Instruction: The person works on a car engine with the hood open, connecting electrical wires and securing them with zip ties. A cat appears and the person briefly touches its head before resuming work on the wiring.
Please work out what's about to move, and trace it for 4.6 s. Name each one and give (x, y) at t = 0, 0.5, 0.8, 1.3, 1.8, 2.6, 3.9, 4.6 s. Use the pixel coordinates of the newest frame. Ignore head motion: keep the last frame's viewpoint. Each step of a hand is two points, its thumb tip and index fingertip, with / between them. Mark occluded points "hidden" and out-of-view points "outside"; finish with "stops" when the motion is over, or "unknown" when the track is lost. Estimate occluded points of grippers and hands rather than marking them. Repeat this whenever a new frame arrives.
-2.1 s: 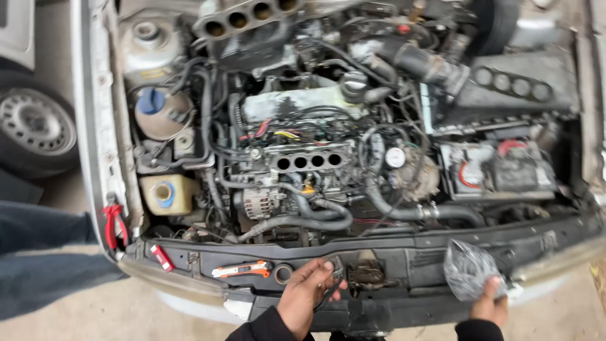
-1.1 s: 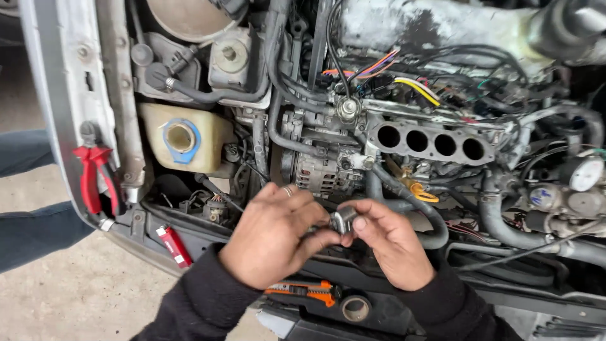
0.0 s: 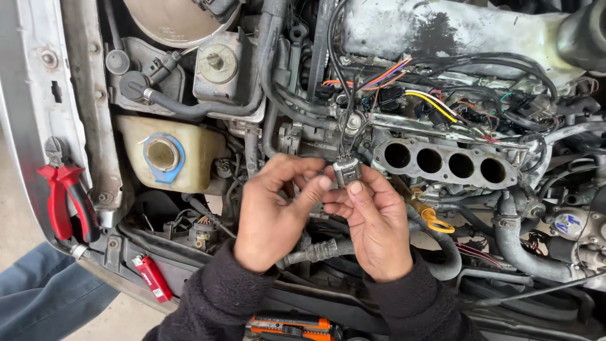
small electrical connector with wire leads: (347, 171) (344, 181) (351, 179) (360, 196) (387, 239) (411, 272) (410, 218) (417, 208)
left hand: (323, 180)/(318, 164) (341, 199)/(332, 174) (348, 196)/(342, 174) (354, 185)/(356, 179) (386, 203)/(387, 204) (390, 227)/(385, 224) (401, 207)/(398, 183) (413, 186)/(404, 166)
right hand: (356, 185)/(345, 164) (357, 196)/(356, 170) (363, 184)/(365, 173) (367, 197)/(368, 191) (397, 255)/(395, 230) (404, 289)/(411, 262) (499, 151)/(513, 133) (420, 219)/(421, 191)

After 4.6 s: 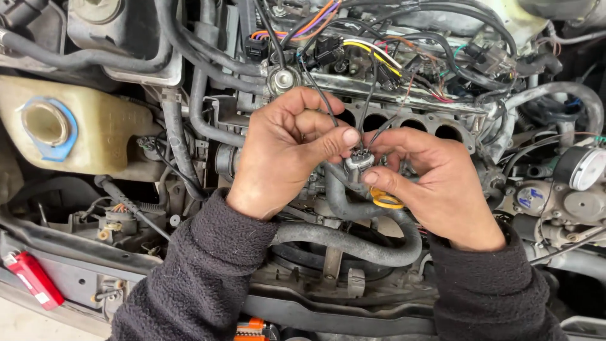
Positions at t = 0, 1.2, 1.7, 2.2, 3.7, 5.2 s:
small electrical connector with wire leads: (359, 164) (357, 161) (358, 159) (352, 141) (347, 149) (344, 150)
left hand: (350, 133)/(340, 111) (340, 121)/(333, 102) (338, 124)/(338, 97) (342, 124)/(336, 108) (339, 125)/(336, 102) (332, 120)/(327, 99)
right hand: (365, 180)/(365, 146) (363, 179)/(361, 149) (362, 178)/(372, 151) (354, 163)/(367, 124) (346, 168)/(358, 142) (345, 170)/(351, 145)

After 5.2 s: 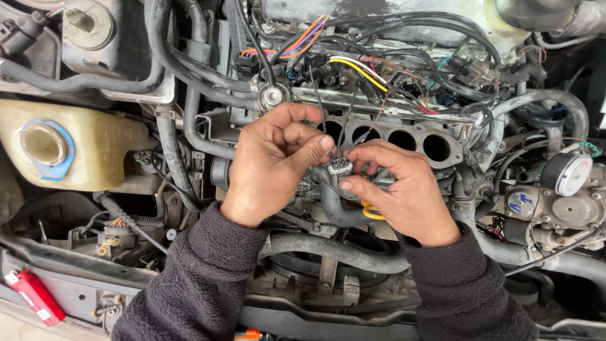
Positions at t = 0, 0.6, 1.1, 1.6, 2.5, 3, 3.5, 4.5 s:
left hand: (327, 141)/(322, 120) (323, 140)/(320, 120) (322, 138)/(317, 118) (320, 140)/(314, 118) (315, 139)/(309, 120) stops

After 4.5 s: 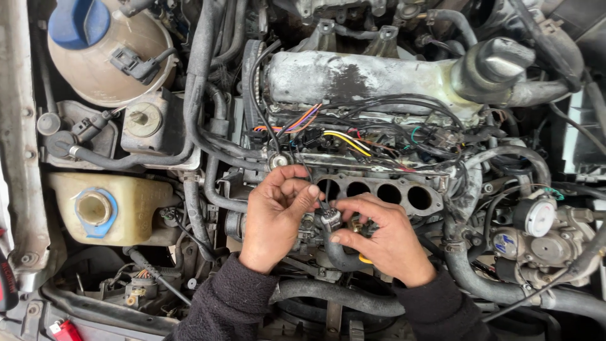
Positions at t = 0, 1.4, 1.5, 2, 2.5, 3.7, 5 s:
small electrical connector with wire leads: (329, 218) (337, 196) (334, 196) hidden hidden hidden hidden
left hand: (313, 191)/(308, 175) (354, 174)/(349, 170) (350, 173)/(349, 171) (383, 170)/(379, 164) (382, 164)/(378, 160) (377, 176)/(371, 169) (401, 165)/(398, 167)
right hand: (333, 236)/(336, 208) (402, 137)/(396, 125) (404, 131)/(398, 120) (406, 155)/(399, 146) (417, 188)/(413, 179) (411, 171)/(404, 171) (421, 163)/(416, 165)

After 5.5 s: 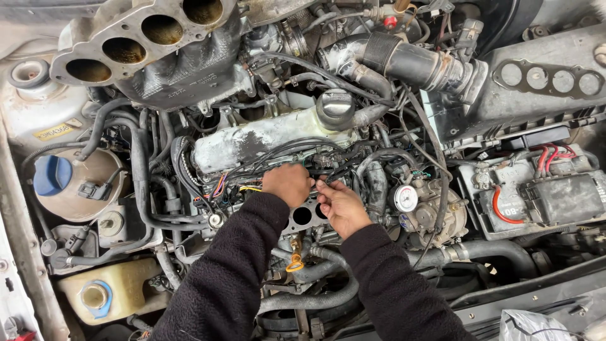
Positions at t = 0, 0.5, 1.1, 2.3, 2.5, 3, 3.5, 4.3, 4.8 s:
small electrical connector with wire leads: hidden hidden hidden (243, 246) (231, 249) stops
orange and purple wire bundle: (220, 185) (220, 185) (220, 185) (220, 185) (217, 186) (224, 173) (218, 182) stops
left hand: (311, 180)/(300, 181) (312, 197)/(308, 191) (301, 197)/(304, 193) (212, 203)/(205, 199) (210, 201)/(199, 182) (213, 191)/(211, 178) (210, 198)/(210, 193) (219, 207)/(220, 189) (216, 205)/(216, 189)
right hand: (321, 183)/(323, 183) (324, 183)/(320, 183) (315, 191)/(318, 188) (315, 185)/(317, 194) (273, 197)/(286, 186) (254, 185)/(258, 180) (252, 184)/(256, 182) (249, 189)/(250, 184) (249, 190)/(250, 185)

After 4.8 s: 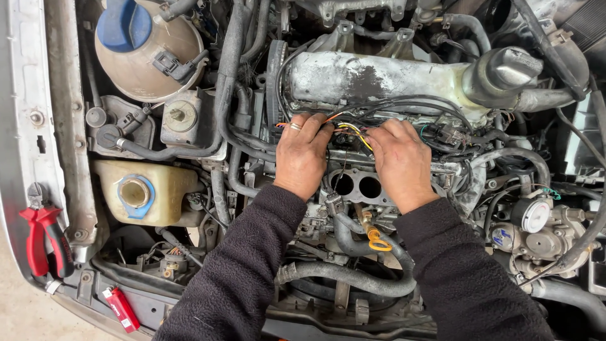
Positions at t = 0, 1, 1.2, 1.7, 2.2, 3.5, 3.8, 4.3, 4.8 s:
yellow and white wire bundle: (356, 133) (369, 132) stops
left hand: (321, 144)/(330, 125) (397, 160)/(406, 130) (442, 175)/(446, 162) (431, 144)/(414, 147) (450, 168)/(445, 160) (436, 145)/(431, 145) (437, 132)/(432, 133) (420, 171)/(428, 165) (437, 150)/(442, 141)
right hand: (368, 139)/(370, 133) (448, 178)/(448, 166) (440, 169)/(433, 161) (438, 151)/(433, 154) (434, 151)/(428, 148) (438, 150)/(431, 151) (433, 151)/(426, 151) (422, 157)/(423, 152) (422, 154)/(423, 154)

